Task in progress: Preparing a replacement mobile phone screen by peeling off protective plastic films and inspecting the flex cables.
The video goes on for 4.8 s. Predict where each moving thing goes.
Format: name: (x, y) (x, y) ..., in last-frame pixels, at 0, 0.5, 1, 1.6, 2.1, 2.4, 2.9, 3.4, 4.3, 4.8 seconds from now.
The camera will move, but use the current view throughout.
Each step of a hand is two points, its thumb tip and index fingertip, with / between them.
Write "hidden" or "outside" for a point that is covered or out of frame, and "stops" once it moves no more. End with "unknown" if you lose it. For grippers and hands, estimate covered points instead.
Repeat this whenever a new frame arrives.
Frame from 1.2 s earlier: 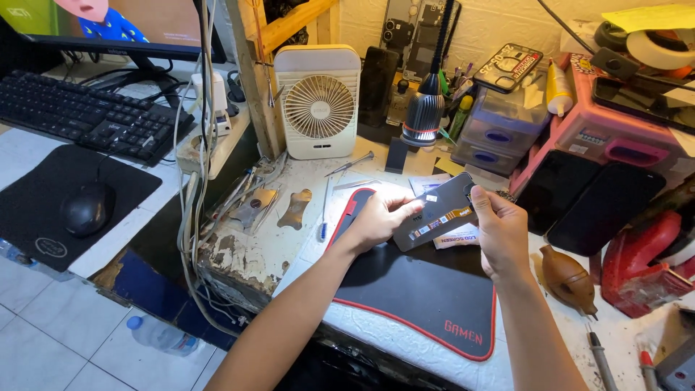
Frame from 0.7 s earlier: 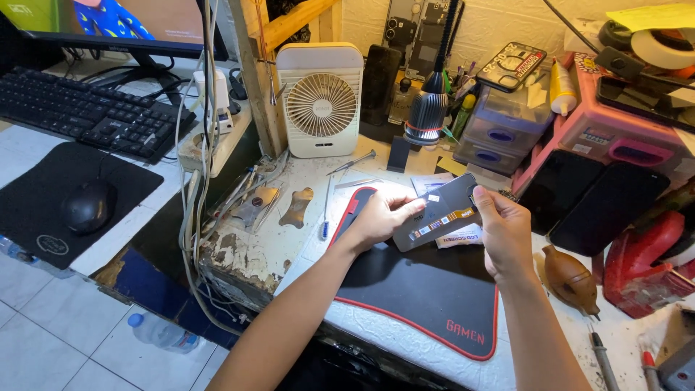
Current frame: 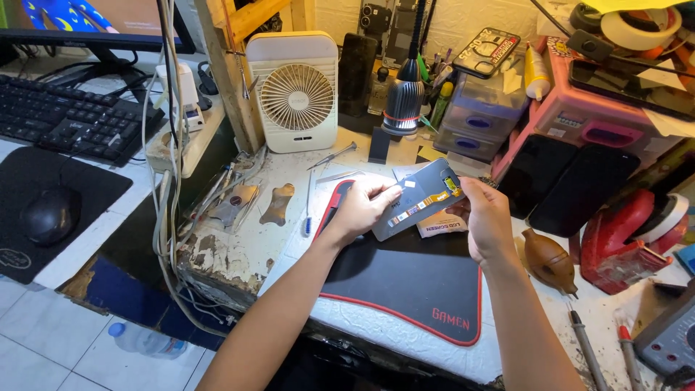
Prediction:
replacement phone screen with orange flex cable: (417, 200) (416, 205) (414, 205) (417, 204) (417, 206) (417, 199) (400, 169) (409, 175) (384, 178) (379, 176)
left hand: (396, 195)/(401, 204) (404, 201)/(405, 208) (403, 200)/(403, 209) (400, 197)/(402, 207) (402, 198)/(403, 209) (381, 180)/(388, 175) (376, 175)/(366, 154) (396, 188)/(378, 159) (370, 164)/(364, 173) (365, 160)/(360, 170)
right hand: (465, 179)/(452, 177) (443, 182)/(436, 183) (451, 177)/(433, 198) (482, 182)/(472, 186) (467, 178)/(450, 180) (458, 184)/(449, 186) (426, 203)/(433, 190) (419, 202)/(422, 193) (400, 212)/(403, 203) (397, 216)/(397, 206)

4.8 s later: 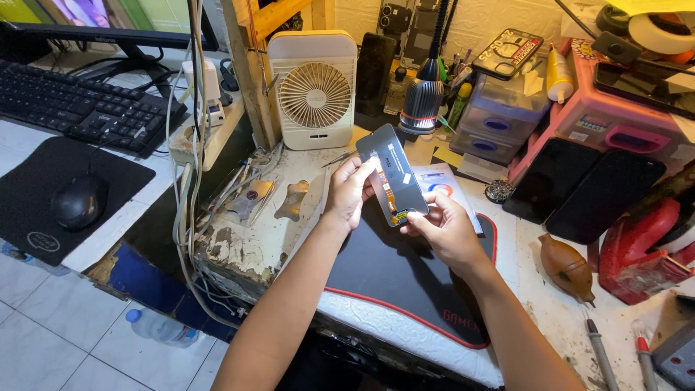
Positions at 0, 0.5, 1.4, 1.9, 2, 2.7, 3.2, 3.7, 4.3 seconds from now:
replacement phone screen with orange flex cable: (392, 175) (393, 174) (405, 176) (409, 177) (414, 176) (412, 175) (412, 177) (399, 177) (391, 180)
left hand: (378, 159)/(373, 168) (381, 155)/(378, 164) (407, 176)/(396, 162) (415, 184)/(399, 160) (419, 193)/(404, 164) (418, 194)/(402, 161) (418, 190)/(403, 163) (391, 162)/(388, 159) (372, 155)/(372, 161)
right hand: (409, 216)/(409, 205) (410, 212)/(408, 203) (399, 208)/(407, 190) (407, 204)/(416, 187) (410, 203)/(419, 186) (410, 202)/(419, 187) (411, 203)/(418, 186) (400, 208)/(405, 194) (389, 213)/(396, 192)

